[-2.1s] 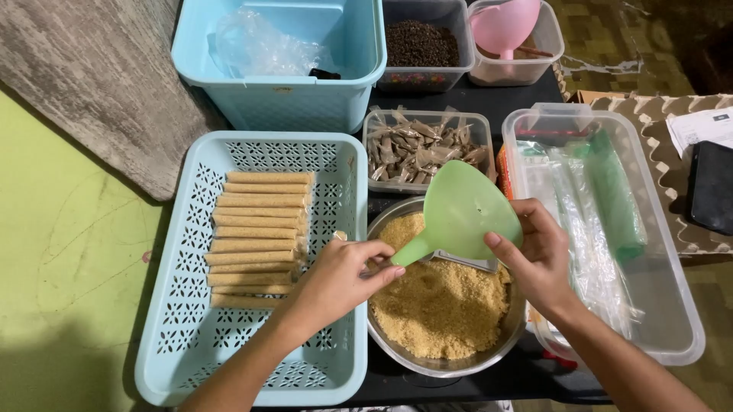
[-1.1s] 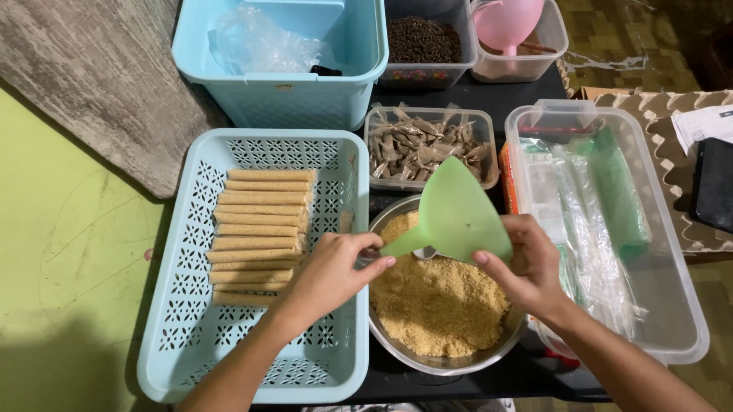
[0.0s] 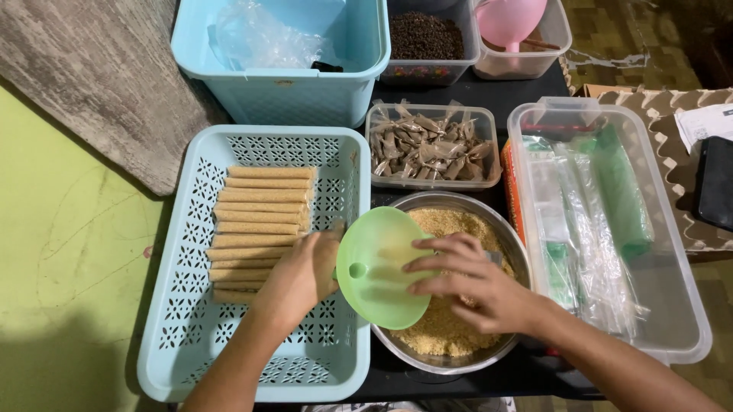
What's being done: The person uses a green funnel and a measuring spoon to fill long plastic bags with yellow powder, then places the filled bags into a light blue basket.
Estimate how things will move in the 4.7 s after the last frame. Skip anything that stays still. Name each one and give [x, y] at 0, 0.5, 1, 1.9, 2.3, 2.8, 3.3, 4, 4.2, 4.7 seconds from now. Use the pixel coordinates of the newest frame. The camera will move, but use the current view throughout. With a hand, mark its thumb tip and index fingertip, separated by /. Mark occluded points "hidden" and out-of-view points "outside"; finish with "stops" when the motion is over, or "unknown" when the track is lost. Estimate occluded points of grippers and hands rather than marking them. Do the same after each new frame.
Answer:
gray measuring spoon: [490, 257] [457, 253] [455, 257] [457, 247] [465, 219] [451, 233] [408, 235] [447, 248] [449, 254] [444, 227]
left hand: [322, 288]/[326, 251] [323, 282]/[327, 247] [334, 275]/[334, 252] [351, 275]/[344, 243] [352, 272]/[349, 252] [349, 278]/[349, 259] [347, 272]/[352, 260] [343, 275]/[347, 260] [340, 272]/[345, 260] [348, 275]/[349, 264]
right hand: [442, 294]/[407, 295] [468, 258]/[472, 245] [462, 262]/[466, 248] [470, 259]/[458, 248] [492, 237]/[471, 216] [478, 248]/[457, 230] [445, 235]/[425, 239] [459, 256]/[446, 250] [456, 256]/[447, 250] [474, 240]/[454, 223]

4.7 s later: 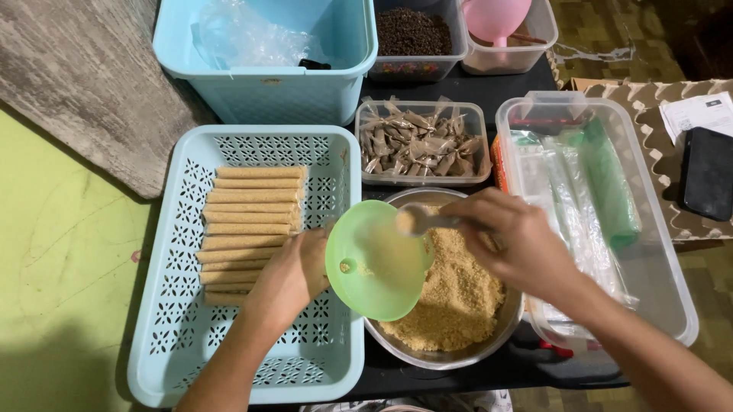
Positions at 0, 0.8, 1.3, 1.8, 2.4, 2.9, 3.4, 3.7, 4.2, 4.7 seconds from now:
green funnel: [376, 260] [375, 260] [398, 186] [401, 171] [338, 123] [330, 120] [397, 157] [439, 183] [452, 229] [452, 238]
gray measuring spoon: [435, 221] [442, 242] [440, 242] stops
long plastic bag of yellow powder: hidden [329, 223] [329, 277] [331, 284] [327, 265] [323, 267] [320, 287] [323, 294] [322, 282] [324, 282]
left hand: [340, 272]/[342, 260] [332, 269]/[340, 262] [372, 246]/[375, 230] [377, 247]/[380, 234] [342, 214]/[351, 198] [336, 216]/[346, 194] [362, 238]/[370, 221] [372, 253]/[373, 224] [356, 229]/[364, 217] [354, 231]/[360, 212]
right hand: [465, 234]/[445, 217] [444, 247]/[433, 242] [485, 177]/[457, 186] [506, 196]/[473, 154] [365, 265]/[342, 244] [359, 262]/[335, 246] [500, 222]/[525, 184] [488, 234]/[498, 211] [462, 278]/[466, 251] [366, 283]/[347, 251]

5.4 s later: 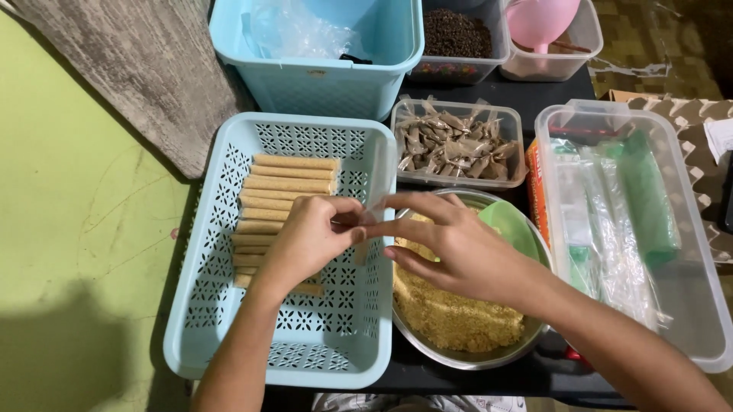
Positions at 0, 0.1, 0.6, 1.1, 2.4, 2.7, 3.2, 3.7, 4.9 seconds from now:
long plastic bag of yellow powder: [363, 243] [364, 243] [374, 231] [370, 232] [359, 242] [355, 243] [363, 231] [351, 243] [363, 234]
left hand: [368, 237]/[375, 226] [375, 240]/[376, 236] [369, 276]/[368, 187] [352, 277]/[365, 203] [358, 273]/[368, 217] [354, 280]/[364, 221] [358, 285]/[363, 225] [349, 280]/[363, 224] [341, 280]/[360, 224]
right hand: [386, 254]/[365, 233] [383, 258]/[364, 231] [386, 265]/[363, 243] [386, 260]/[360, 242] [387, 264]/[358, 239] [379, 276]/[355, 249] [383, 269]/[369, 232] [372, 280]/[350, 250] [381, 274]/[361, 240]

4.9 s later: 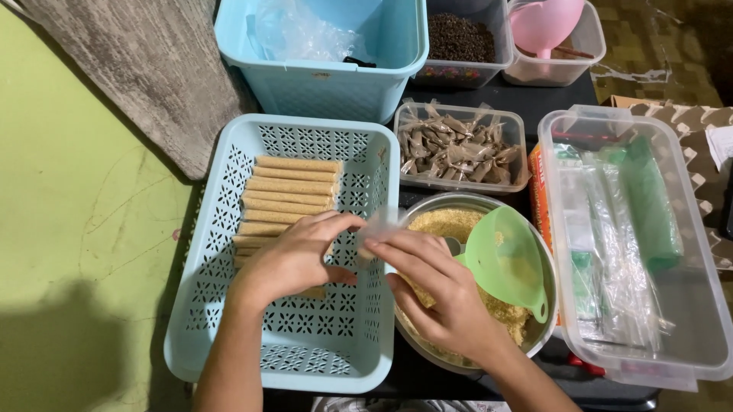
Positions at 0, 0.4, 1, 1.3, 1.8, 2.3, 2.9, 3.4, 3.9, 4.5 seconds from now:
long plastic bag of yellow powder: [371, 238] [372, 241] [411, 233] [412, 229] [394, 217] [393, 221] [392, 224] [397, 224] [386, 221] [373, 220]
left hand: [346, 283]/[366, 227] [359, 278]/[374, 230] [400, 251]/[410, 235] [403, 245]/[413, 227] [388, 213]/[388, 192] [389, 206]/[389, 192] [388, 199]/[386, 186] [391, 209]/[379, 183] [385, 202]/[386, 185] [364, 187]/[368, 177]
right hand: [389, 278]/[369, 244] [399, 270]/[377, 239] [463, 226]/[461, 179] [444, 226]/[435, 186] [413, 242]/[404, 210] [425, 237]/[396, 216] [404, 260]/[398, 221] [404, 259]/[402, 223] [396, 263]/[392, 232] [419, 230]/[405, 205]

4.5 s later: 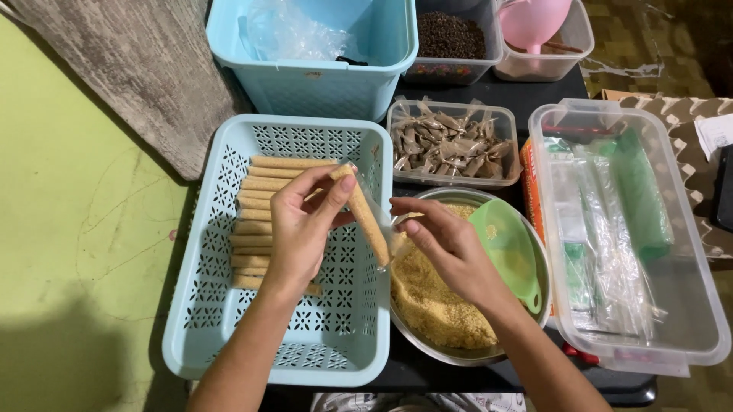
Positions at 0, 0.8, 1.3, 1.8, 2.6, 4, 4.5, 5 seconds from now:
long plastic bag of yellow powder: [363, 215] [346, 186] [294, 171] [285, 173] [289, 167] [304, 162] stops
left hand: [352, 182]/[356, 172] [320, 174]/[323, 166] [254, 151]/[213, 122] [255, 151]/[220, 121] [255, 153]/[230, 126] [414, 252]/[425, 257] [418, 255]/[429, 249] [438, 268]/[446, 262]
right hand: [408, 224]/[394, 200] [385, 218]/[381, 203] [326, 186]/[325, 175] [302, 180]/[300, 168] [321, 177]/[312, 173] [417, 221]/[415, 218] [599, 216]/[591, 205] [603, 220]/[624, 233]

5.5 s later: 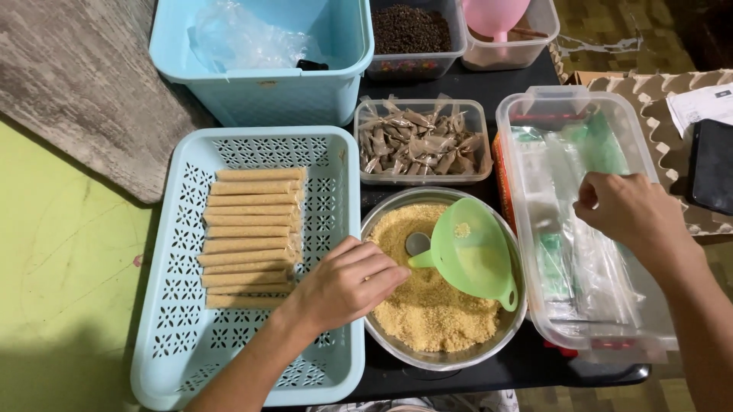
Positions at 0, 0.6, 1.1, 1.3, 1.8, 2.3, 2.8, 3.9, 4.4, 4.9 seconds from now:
empty clear plastic bag: [578, 217] [404, 220] [292, 208] [297, 221] [337, 257] [392, 241] [357, 232] [386, 270] stops
left hand: [399, 280]/[408, 275] [404, 289]/[399, 225] [179, 175]/[177, 169] [209, 192]/[187, 167] [308, 237]/[303, 213] [358, 253]/[371, 243] [378, 272]/[377, 268] [363, 281]/[365, 294] stops
right hand: [585, 206]/[594, 204] [447, 231]/[439, 228] [395, 244]/[394, 237] [398, 226]/[390, 225] [403, 242]/[388, 237] [432, 236]/[423, 230] [336, 222]/[336, 214] [275, 186]/[277, 181] [267, 213]/[270, 204] [274, 213]/[267, 198]

